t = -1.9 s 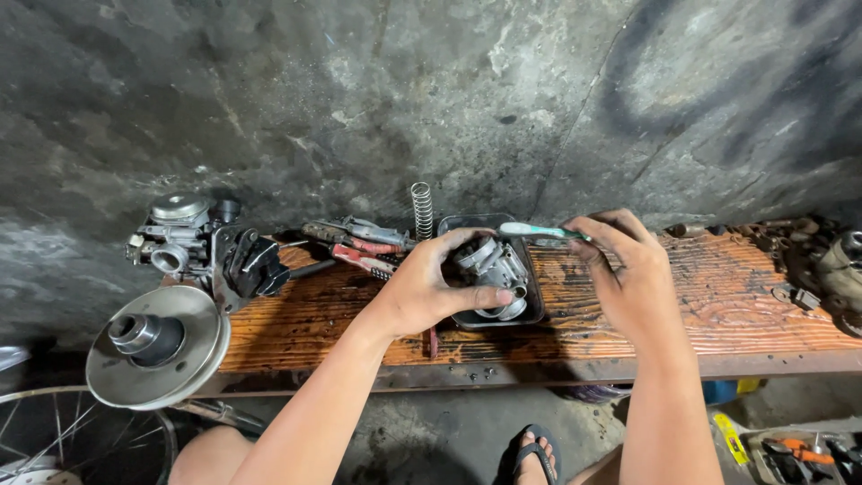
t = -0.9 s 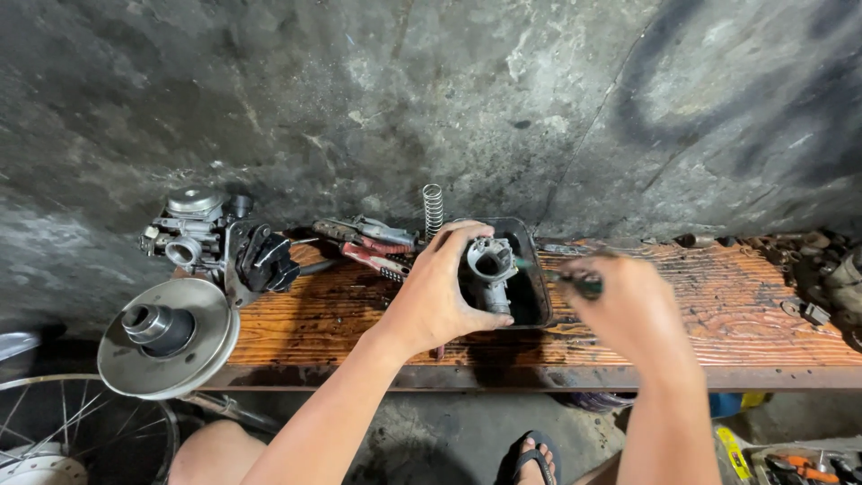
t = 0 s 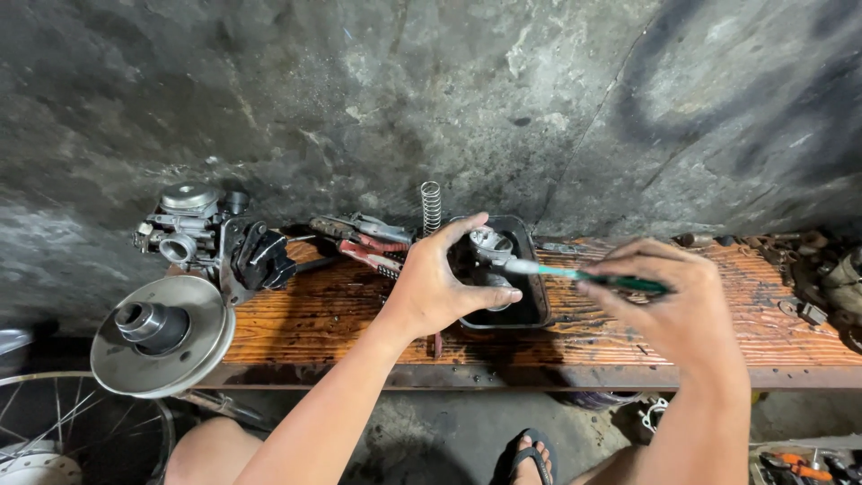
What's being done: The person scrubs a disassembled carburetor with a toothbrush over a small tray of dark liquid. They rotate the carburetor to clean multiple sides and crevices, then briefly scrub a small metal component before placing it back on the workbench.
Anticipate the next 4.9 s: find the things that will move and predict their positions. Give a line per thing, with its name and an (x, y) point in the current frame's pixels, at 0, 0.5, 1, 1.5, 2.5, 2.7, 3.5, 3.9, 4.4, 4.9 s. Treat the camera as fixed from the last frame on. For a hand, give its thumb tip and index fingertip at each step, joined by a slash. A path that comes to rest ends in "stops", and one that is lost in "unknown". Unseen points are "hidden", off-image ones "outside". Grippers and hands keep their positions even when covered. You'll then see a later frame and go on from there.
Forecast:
green and white toothbrush: (582, 276) (565, 264) (576, 242) (538, 270) (547, 231) (534, 249) (559, 237) (549, 253) (547, 260) (557, 249)
left hand: (515, 300)/(487, 215) (511, 308)/(479, 192) (508, 308)/(485, 222) (502, 312)/(484, 223) (501, 313)/(482, 231) (500, 314)/(483, 232) (497, 315)/(479, 232) (501, 316)/(488, 233) (501, 322)/(495, 237) (504, 325)/(498, 239)
right hand: (583, 293)/(588, 270) (562, 279)/(568, 261) (583, 259)/(585, 247) (564, 288)/(548, 272) (568, 242)/(567, 234) (548, 257)/(546, 249) (570, 250)/(571, 240) (573, 265)/(567, 250) (588, 273)/(571, 254) (598, 260)/(580, 245)

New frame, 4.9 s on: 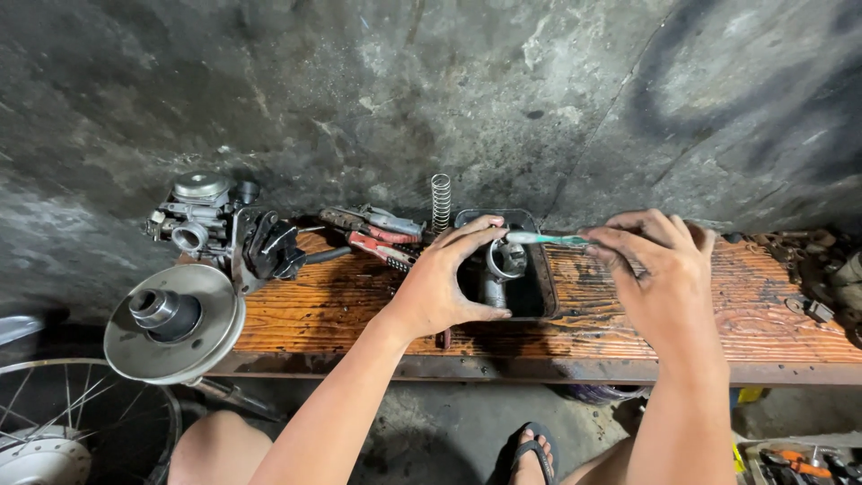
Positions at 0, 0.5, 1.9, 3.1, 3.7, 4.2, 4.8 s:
silver carburetor body: (501, 269) (506, 267) (510, 246) (517, 243) (522, 233) (525, 241) (519, 272)
green and white toothbrush: (566, 241) (561, 257) (572, 272) (570, 273) (559, 266) (566, 266) (563, 301)
left hand: (511, 315)/(507, 230) (510, 310)/(512, 229) (500, 289)/(523, 226) (512, 282)/(529, 216) (514, 274)/(532, 207) (521, 287)/(534, 215) (521, 313)/(523, 249)
right hand: (607, 253)/(589, 238) (599, 271)/(579, 253) (590, 289)/(582, 275) (587, 297)/(583, 280) (577, 292)/(582, 275) (578, 278)/(580, 269) (575, 324)/(579, 316)

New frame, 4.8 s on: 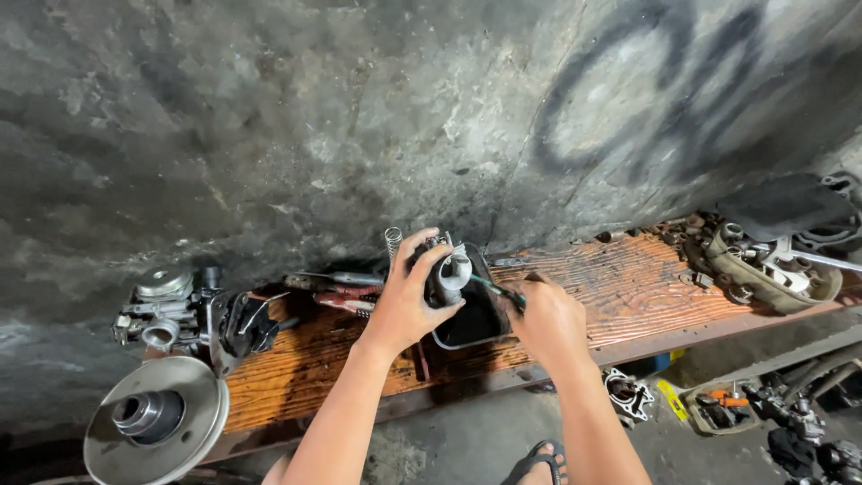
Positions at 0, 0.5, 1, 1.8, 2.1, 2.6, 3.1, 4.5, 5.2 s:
silver carburetor body: (451, 271) (443, 273) (439, 259) (440, 261) (444, 264) (446, 265) (433, 259) (449, 266) (444, 255)
green and white toothbrush: (496, 288) (516, 286) (491, 294) (490, 293) (488, 297) (485, 298) (507, 282) (495, 293) (502, 289)
left hand: (460, 305)/(450, 250) (454, 307)/(442, 248) (441, 286)/(441, 247) (441, 285)/(445, 247) (442, 289)/(449, 251) (446, 290)/(453, 252) (460, 290)/(419, 240) (467, 298)/(455, 245) (442, 286)/(450, 234)
right hand: (509, 305)/(511, 299) (532, 304)/(524, 288) (510, 312)/(503, 303) (501, 311)/(496, 303) (502, 316)/(488, 313) (494, 312)/(490, 302) (515, 302)/(509, 289) (502, 312)/(496, 290) (500, 290)/(493, 282)

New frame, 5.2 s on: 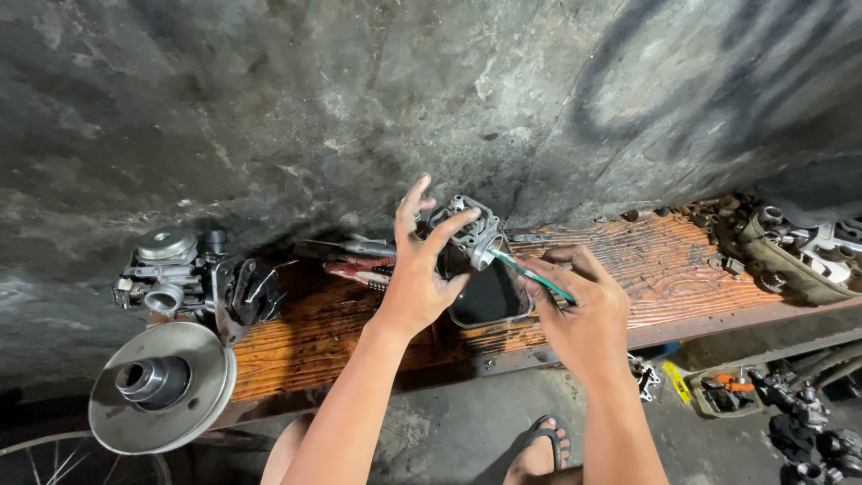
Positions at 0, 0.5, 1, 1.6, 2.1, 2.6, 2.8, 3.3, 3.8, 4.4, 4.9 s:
silver carburetor body: (466, 233) (464, 244) (471, 254) (464, 250) (478, 246) (480, 242) (487, 249) (485, 242) (484, 238) (488, 240) (460, 224)
green and white toothbrush: (528, 273) (527, 280) (512, 282) (510, 283) (536, 276) (532, 273) (537, 281) (526, 275) (533, 269) stops
left hand: (462, 266)/(475, 212) (460, 263)/(442, 207) (465, 272)/(465, 214) (473, 270)/(453, 221) (483, 284)/(469, 235) (480, 273)/(468, 211) (483, 283)/(481, 220) (488, 278)/(474, 219) (488, 271)/(472, 215) (489, 268)/(476, 214) (472, 244)/(449, 207)
right hand: (526, 275)/(519, 265) (517, 280)/(519, 280) (520, 285)/(505, 279) (515, 290)/(506, 281) (522, 276)/(521, 265) (525, 275)/(516, 271) (522, 273)/(511, 290) (524, 266)/(521, 305) (518, 271)/(525, 263) (518, 265)/(509, 281) (534, 290)/(540, 274)

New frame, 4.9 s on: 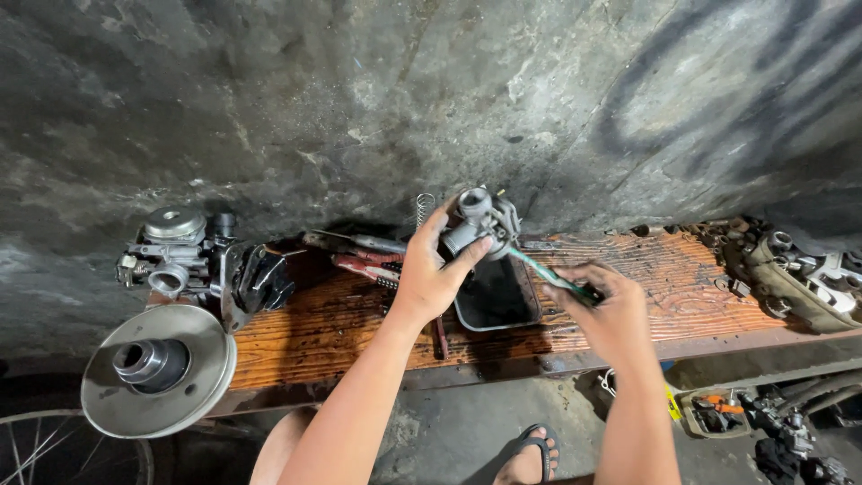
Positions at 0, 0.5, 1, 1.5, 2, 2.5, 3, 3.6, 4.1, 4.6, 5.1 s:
silver carburetor body: (482, 225) (485, 233) (486, 228) (480, 238) (482, 240) (478, 239) (473, 230) (473, 235) (483, 240) (488, 242) (484, 235)
green and white toothbrush: (550, 275) (531, 294) (572, 283) (557, 280) (550, 259) (562, 252) (528, 295) (566, 302) (549, 301) (557, 297) (551, 308)
left hand: (494, 246)/(472, 207) (475, 251)/(486, 211) (471, 257)/(483, 219) (484, 258)/(476, 221) (485, 263)/(472, 229) (482, 255)/(477, 225) (478, 246)/(479, 225) (464, 263)/(494, 220) (479, 267)/(511, 228) (482, 272)/(509, 230) (486, 254)/(491, 213)
right hand: (548, 296)/(555, 280) (539, 316)/(540, 302) (578, 303)/(582, 279) (570, 308)/(565, 288) (558, 275)/(558, 266) (572, 276)/(574, 268) (540, 316)/(536, 302) (576, 324)/(580, 299) (561, 316)/(553, 293) (565, 314)/(562, 294) (561, 320)/(565, 304)

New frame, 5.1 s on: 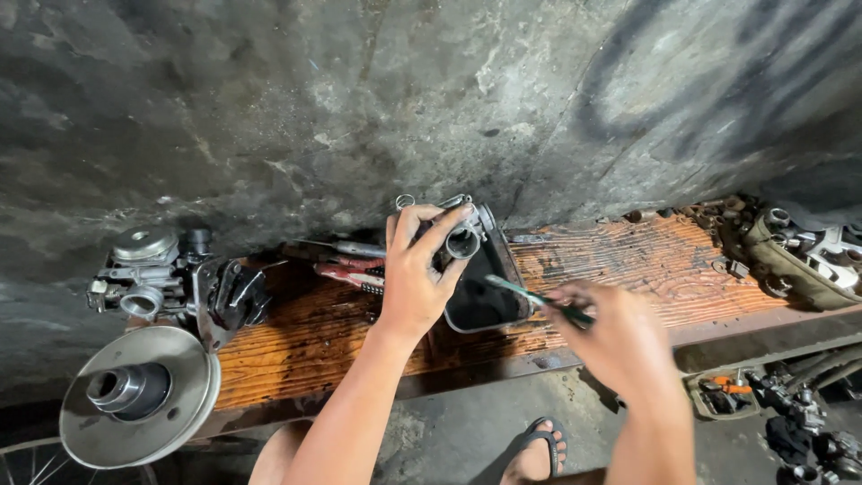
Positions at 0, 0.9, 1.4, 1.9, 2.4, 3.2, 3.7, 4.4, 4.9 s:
silver carburetor body: (463, 230) (492, 259) (493, 259) (460, 239) (460, 233) (466, 255) (464, 255) (468, 249) (467, 239)
green and white toothbrush: (537, 299) (556, 273) (561, 275) (566, 260) (524, 291) (555, 276) (560, 270) (552, 263) (525, 290)
left hand: (467, 249)/(468, 209) (495, 281)/(502, 238) (486, 281)/(501, 246) (471, 259)/(460, 217) (463, 233)/(441, 211) (468, 239)/(454, 207) (464, 228)/(440, 226) (457, 221)/(457, 216) (459, 216)/(452, 205)
right hand: (548, 311)/(552, 294) (550, 280)/(551, 269) (560, 283)/(556, 276) (580, 283)/(576, 273) (539, 306)/(532, 294) (565, 285)/(571, 276) (565, 282)/(571, 271) (559, 272)/(563, 268) (534, 298)/(538, 285)

